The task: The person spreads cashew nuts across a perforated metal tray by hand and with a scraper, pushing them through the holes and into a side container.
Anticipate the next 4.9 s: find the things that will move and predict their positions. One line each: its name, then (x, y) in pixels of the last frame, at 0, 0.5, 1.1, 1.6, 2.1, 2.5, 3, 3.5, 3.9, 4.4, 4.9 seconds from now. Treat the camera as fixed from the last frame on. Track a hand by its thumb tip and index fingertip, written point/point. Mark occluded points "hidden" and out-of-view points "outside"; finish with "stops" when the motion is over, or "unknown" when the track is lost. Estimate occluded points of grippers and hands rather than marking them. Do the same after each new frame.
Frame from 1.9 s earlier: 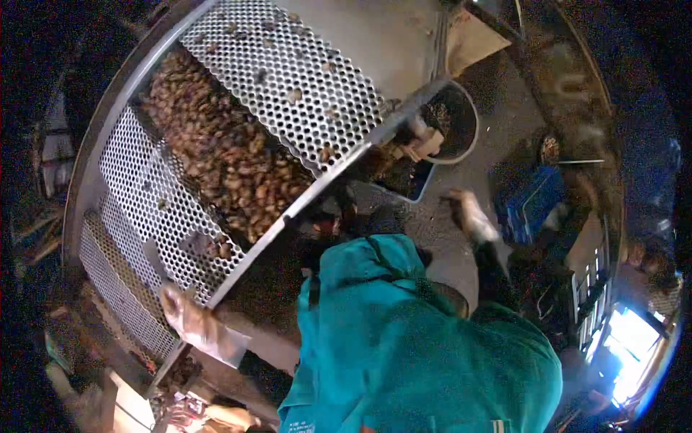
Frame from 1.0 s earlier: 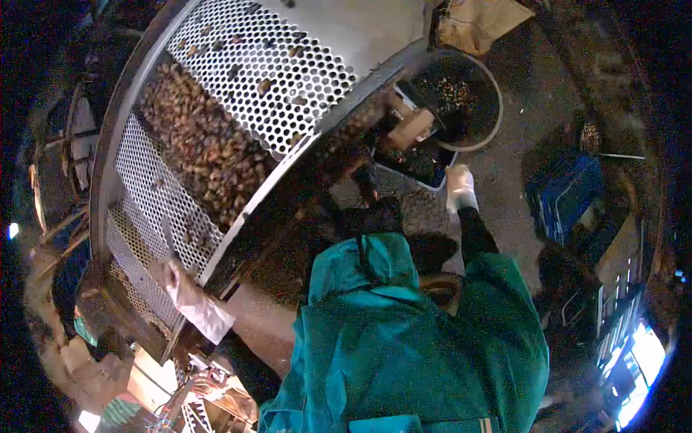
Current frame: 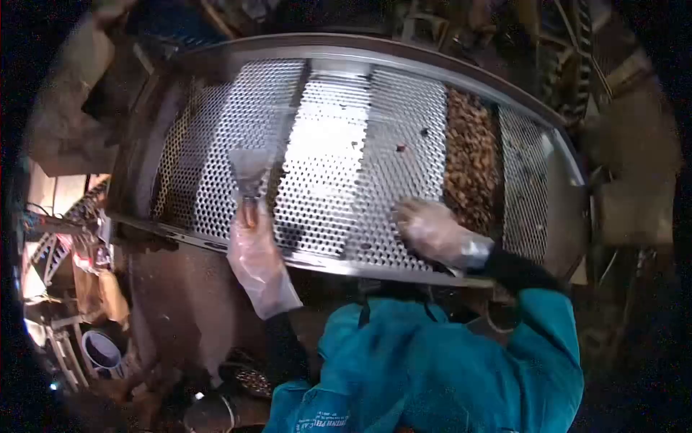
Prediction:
metal scraper with wooden handle: (249, 186) (242, 200) (258, 194) (223, 191) (211, 192) (261, 180) (263, 187) (237, 184) (227, 176) (240, 154) (256, 173)
pile of brown cashew nuts: (471, 157) (471, 157) (463, 175) (466, 182) (434, 183) (465, 184) (467, 191) (453, 185) (456, 187) (457, 179) (463, 172)
left hand: (263, 210)/(252, 200) (273, 221)/(257, 213) (268, 218)/(257, 207) (250, 207)/(245, 206) (239, 205)/(235, 211) (254, 198)/(245, 194) (263, 211)/(249, 203) (244, 211)/(238, 204) (241, 201)/(241, 194) (244, 180)/(229, 174) (249, 190)/(231, 185)
right hand: (408, 230)/(400, 213) (411, 142)/(408, 123) (450, 183)/(458, 165) (453, 213)/(442, 181) (447, 135)/(445, 132) (455, 168)/(449, 167) (459, 239)/(440, 213) (452, 130)/(446, 118) (445, 186)/(444, 179) (472, 211)/(468, 202) (427, 209)/(415, 199)

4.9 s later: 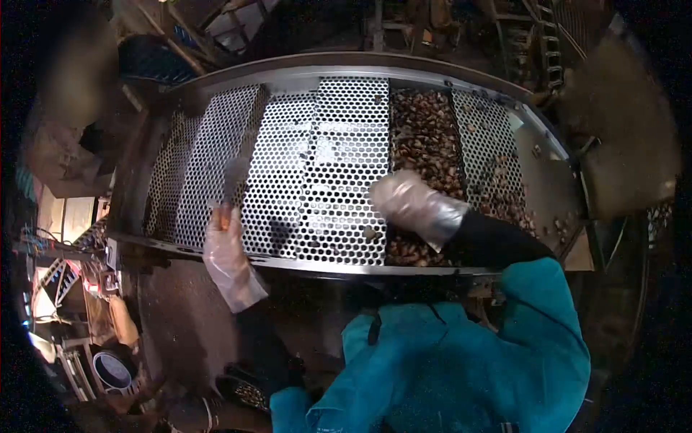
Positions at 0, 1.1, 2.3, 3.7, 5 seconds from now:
metal scraper with wooden handle: (230, 189) (213, 185) (201, 185) (234, 171) (273, 197)
pile of brown cashew nuts: (424, 168) (429, 187) (427, 168) stops
left hand: (223, 205)/(210, 202) (216, 205)/(208, 196) (213, 199)/(205, 197) (210, 175)/(203, 163) (270, 214)/(265, 211)
right hand: (393, 210)/(381, 202) (442, 165)/(433, 159) (526, 193)/(524, 208) (470, 318)/(472, 317) (348, 240)/(330, 227)

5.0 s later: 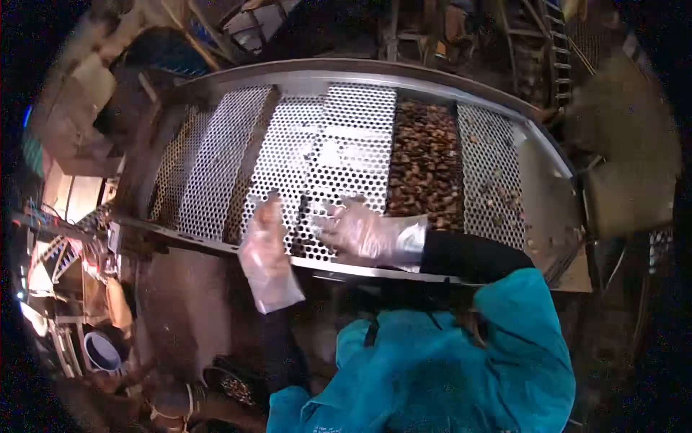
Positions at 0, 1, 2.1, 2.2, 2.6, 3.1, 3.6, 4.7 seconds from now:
metal scraper with wooden handle: (274, 195) (258, 181) (459, 187) (464, 193) (539, 249) (472, 203) (476, 200) (492, 154)
left hand: (270, 211)/(266, 208) (265, 216)/(247, 198) (434, 203)/(423, 192) (453, 220)/(448, 191) (298, 224)/(294, 201) (302, 230)/(307, 210) (323, 218)/(316, 243) (325, 246)/(319, 232)
right hand: (345, 241)/(328, 228) (448, 228)/(447, 191) (443, 196)/(427, 200) (472, 190)/(452, 198) (544, 252)/(544, 250) (509, 227)/(503, 217) (512, 224)/(506, 217) (494, 172)/(505, 175)

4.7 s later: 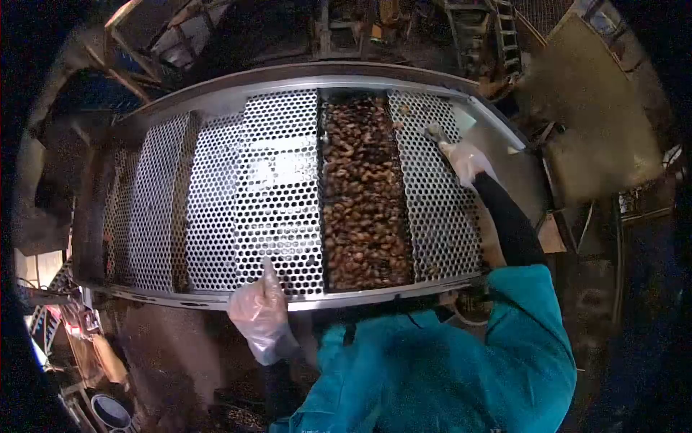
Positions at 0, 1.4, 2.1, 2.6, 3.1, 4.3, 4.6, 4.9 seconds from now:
metal scraper with wooden handle: (441, 141) (465, 190) (509, 234) (432, 263) (483, 192) (372, 101) (396, 137) (404, 215)
pile of brown cashew nuts: (363, 193) (363, 193) (363, 193) (363, 193) (363, 193) (368, 194) (388, 186) (370, 192)
left hand: (279, 278)/(269, 267) (295, 284)/(290, 277) (273, 267)/(270, 262) (253, 270)/(236, 274) (283, 279)/(280, 264) (304, 272)/(295, 272) (314, 262)/(307, 266) (307, 264)/(297, 257)
right hand: (446, 160)/(458, 159) (464, 195)/(479, 200) (512, 244)/(523, 237) (479, 252)/(482, 248) (509, 201)/(514, 198) (389, 117)/(387, 112) (414, 151)/(410, 145) (420, 217)/(415, 211)

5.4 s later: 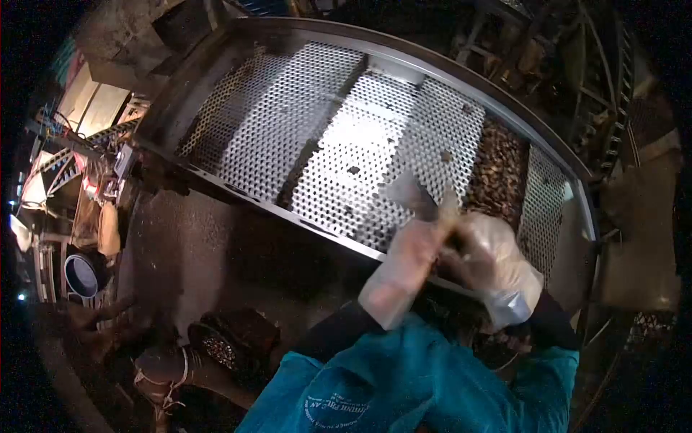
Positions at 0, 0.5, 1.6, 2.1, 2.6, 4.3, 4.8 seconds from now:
metal scraper with wooden handle: (424, 208) (230, 183) (239, 186) (239, 169) (217, 162) (259, 201) (266, 209)
left hand: (445, 217)/(451, 219) (249, 179)/(260, 180) (261, 185)/(256, 178) (254, 159)/(269, 162) (230, 156)/(249, 158) (271, 186)/(267, 171) (282, 196)/(266, 195)
right hand: (457, 243)/(458, 223) (478, 167)/(478, 156) (402, 197)/(390, 199) (433, 185)/(432, 175) (361, 194)/(358, 185) (295, 127)/(302, 124) (305, 119)/(304, 115)

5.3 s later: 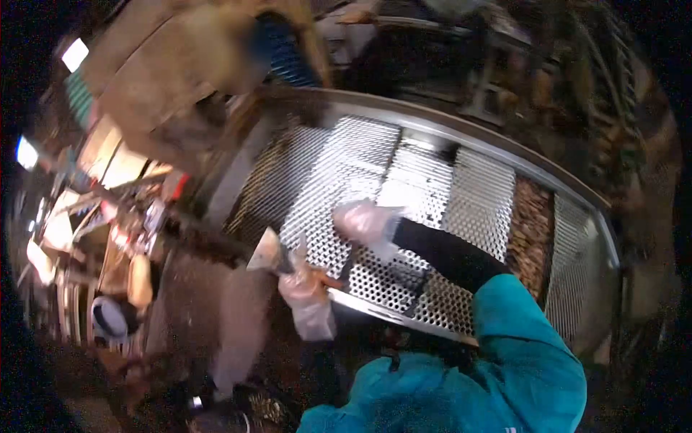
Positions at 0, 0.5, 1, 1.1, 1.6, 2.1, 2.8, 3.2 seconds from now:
metal scraper with wooden handle: (279, 260) (250, 232) (271, 228) (282, 229) (289, 229) (283, 230) (339, 254) (305, 233)
pile of brown cashew nuts: (530, 236) (503, 255) (509, 254) (510, 253) (508, 253) (495, 249) (522, 259) (504, 247)
left hand: (310, 255)/(314, 250) (272, 234)/(260, 221) (295, 231)/(282, 226) (302, 224)/(299, 222) (311, 230)/(295, 225) (308, 236)/(298, 224) (352, 251)/(335, 232) (323, 244)/(309, 226)
right hand: (339, 227)/(343, 223) (505, 215)/(514, 198) (517, 259)/(516, 252) (530, 255)/(524, 248) (558, 270)/(572, 243) (486, 248)/(483, 234) (506, 308)/(505, 269) (486, 285)/(481, 275)

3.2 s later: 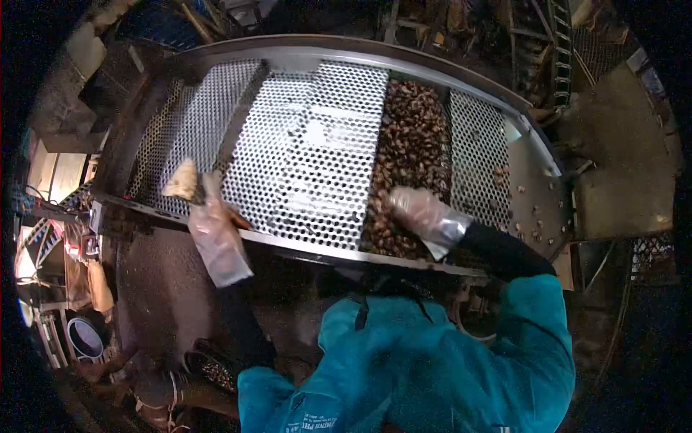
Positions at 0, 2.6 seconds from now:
metal scraper with wooden handle: (195, 192) (211, 210)
pile of brown cashew nuts: (411, 168) (420, 186)
left hand: (213, 198)/(198, 184) (241, 204)/(237, 202)
right hand: (395, 211)/(388, 202) (463, 158)/(456, 146)

